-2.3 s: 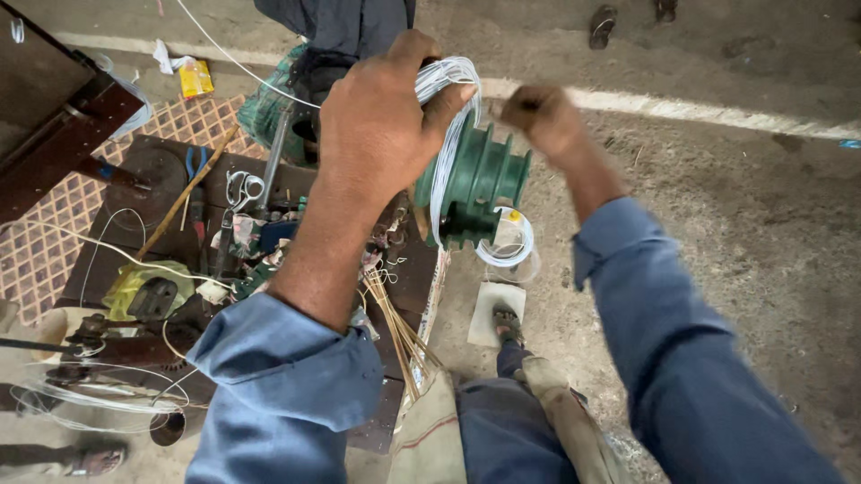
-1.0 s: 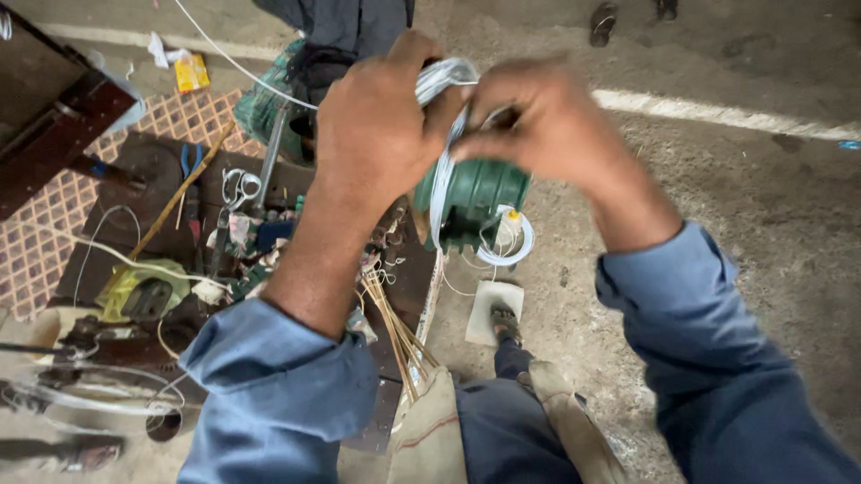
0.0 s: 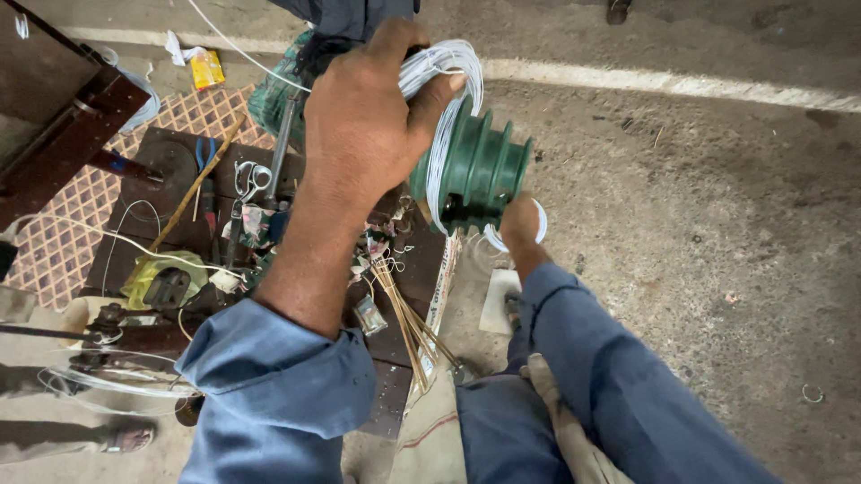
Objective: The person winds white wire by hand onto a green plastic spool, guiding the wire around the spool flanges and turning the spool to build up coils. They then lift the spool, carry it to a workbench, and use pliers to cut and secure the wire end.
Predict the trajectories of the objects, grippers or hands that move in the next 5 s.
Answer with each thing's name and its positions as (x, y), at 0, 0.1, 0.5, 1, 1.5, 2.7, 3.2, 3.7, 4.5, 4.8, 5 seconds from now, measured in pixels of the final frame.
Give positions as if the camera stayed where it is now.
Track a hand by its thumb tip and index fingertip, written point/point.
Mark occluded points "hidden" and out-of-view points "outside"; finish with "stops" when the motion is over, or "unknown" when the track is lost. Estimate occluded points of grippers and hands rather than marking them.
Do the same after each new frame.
white wire: (445, 124) (444, 122) (447, 123) (448, 123) (442, 132) (460, 136) (453, 135) (465, 139) (453, 132) (457, 137) (460, 137)
left hand: (459, 75)/(422, 47) (458, 75)/(420, 45) (461, 65)/(422, 40) (462, 63)/(424, 37) (453, 77)/(417, 50) (469, 82)/(431, 50) (470, 78)/(432, 47) (474, 87)/(437, 55) (467, 75)/(432, 42) (469, 84)/(434, 55) (468, 85)/(432, 54)
right hand: (502, 196)/(508, 192) (505, 178)/(502, 179) (428, 269)/(440, 271) (480, 64)/(516, 58) (475, 182)/(464, 171) (483, 186)/(478, 180) (442, 279)/(445, 272) (498, 110)/(512, 114) (450, 254)/(449, 250) (484, 109)/(509, 100) (501, 111)/(509, 121)

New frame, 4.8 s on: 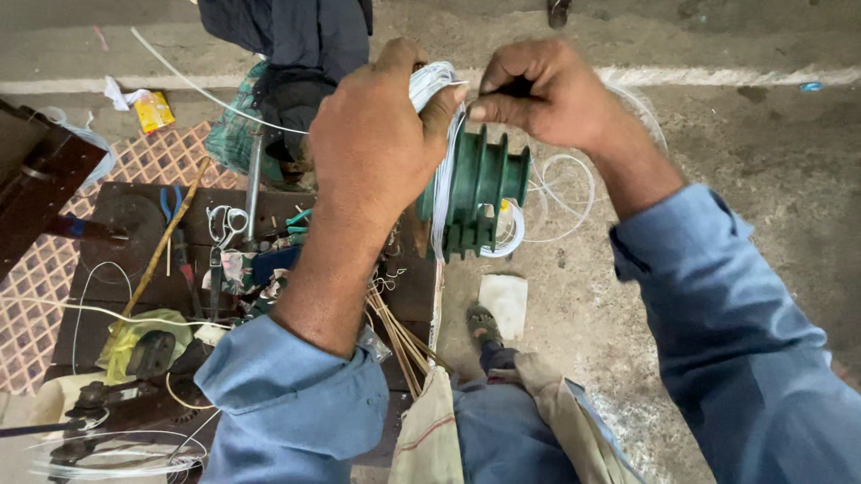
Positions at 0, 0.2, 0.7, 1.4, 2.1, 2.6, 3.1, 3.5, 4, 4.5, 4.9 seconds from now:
green stepped plastic spool: (474, 186) (472, 186) (469, 183) (468, 177) (461, 189) (459, 184) (459, 177) (464, 175) (465, 187) (464, 190) (466, 179)
white wire: (449, 145) (448, 145) (441, 153) (433, 154) (437, 151) (438, 150) (438, 146) (436, 147) (439, 145) (441, 153) (446, 147)
left hand: (458, 92)/(419, 68) (458, 93)/(418, 66) (452, 103)/(412, 72) (445, 98)/(409, 68) (447, 93)/(413, 66) (446, 91)/(404, 63) (443, 100)/(402, 70) (446, 99)/(403, 64) (449, 89)/(409, 62) stops
right hand: (472, 114)/(494, 103) (479, 114)/(488, 123) (474, 167)/(474, 157) (441, 274)/(435, 269) (415, 335)/(414, 322) (469, 81)/(502, 73) (473, 132)/(454, 137) (451, 221)/(450, 225) (425, 302)/(430, 295) (457, 149)/(501, 118) (481, 159)/(477, 163)

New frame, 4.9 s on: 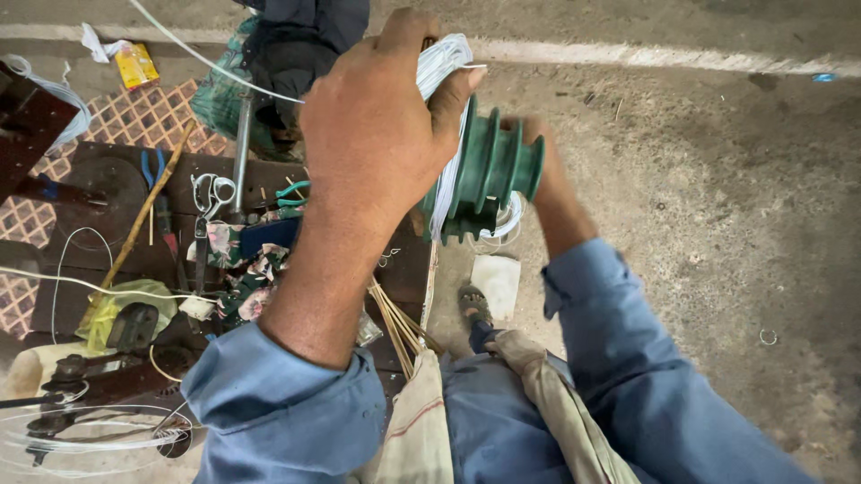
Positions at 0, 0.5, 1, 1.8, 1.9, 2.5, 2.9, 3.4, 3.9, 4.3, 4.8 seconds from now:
left hand: (475, 75)/(431, 32) (472, 74)/(428, 40) (471, 63)/(428, 30) (470, 69)/(426, 32) (469, 70)/(425, 32) (467, 60)/(426, 26) stops
right hand: (492, 142)/(487, 146) (475, 148)/(461, 140) (423, 266)/(431, 267) (483, 125)/(473, 124) (459, 181)/(450, 178) (464, 245)/(463, 236) (492, 96)/(497, 102) (427, 281)/(437, 282) (480, 50)/(512, 46) (463, 190)/(454, 190) (462, 216)/(485, 212)

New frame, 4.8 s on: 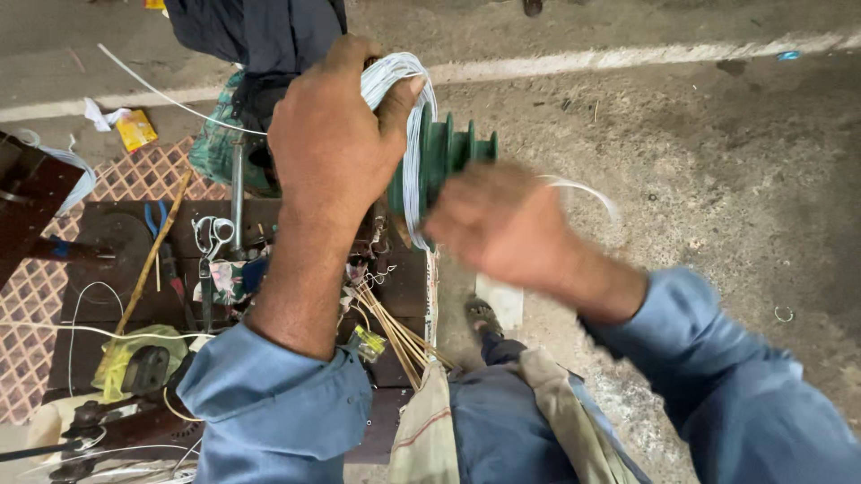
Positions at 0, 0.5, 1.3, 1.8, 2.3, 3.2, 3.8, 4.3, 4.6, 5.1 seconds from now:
right hand: (434, 224)/(454, 217) (462, 177)/(449, 173) (448, 92)/(474, 89) (470, 173)/(462, 182) (442, 213)/(442, 209) (457, 134)/(455, 136) (430, 280)/(435, 279) (457, 86)/(465, 80) (451, 143)/(447, 136) (447, 233)/(443, 230)

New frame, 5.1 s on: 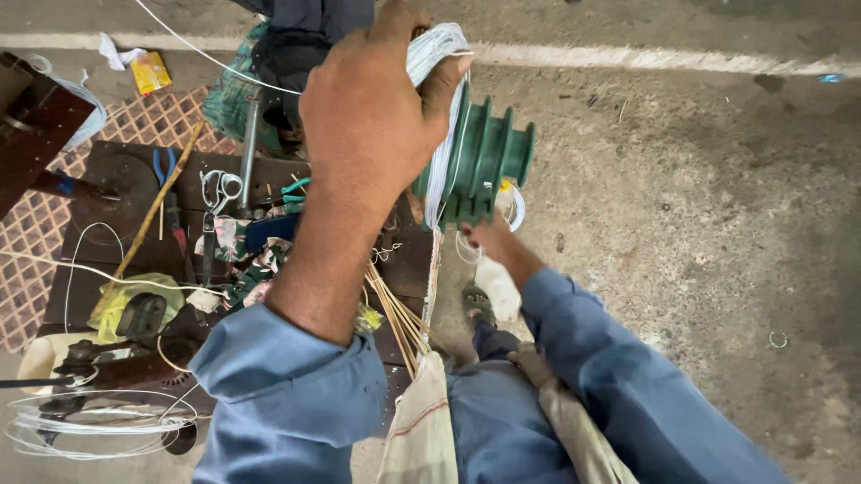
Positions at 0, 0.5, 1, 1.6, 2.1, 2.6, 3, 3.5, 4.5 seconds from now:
right hand: (458, 219)/(455, 215) (485, 233)/(490, 227) (482, 182)/(490, 157) (487, 166)/(508, 153) (464, 217)/(464, 210) (504, 155)/(509, 143) (478, 206)/(474, 189) (494, 180)/(506, 168) (491, 205)/(494, 186)

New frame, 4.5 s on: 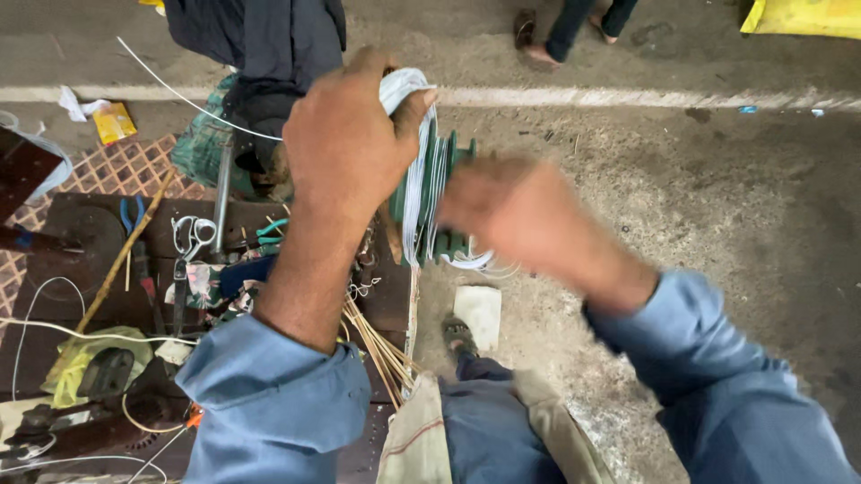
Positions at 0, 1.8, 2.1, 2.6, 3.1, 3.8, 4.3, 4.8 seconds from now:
right hand: (459, 228)/(460, 210) (454, 211)/(447, 206) (424, 313)/(426, 310) (459, 115)/(473, 115) (422, 306)/(426, 307) (455, 186)/(440, 180) (448, 255)/(446, 251) (451, 205)/(448, 183)

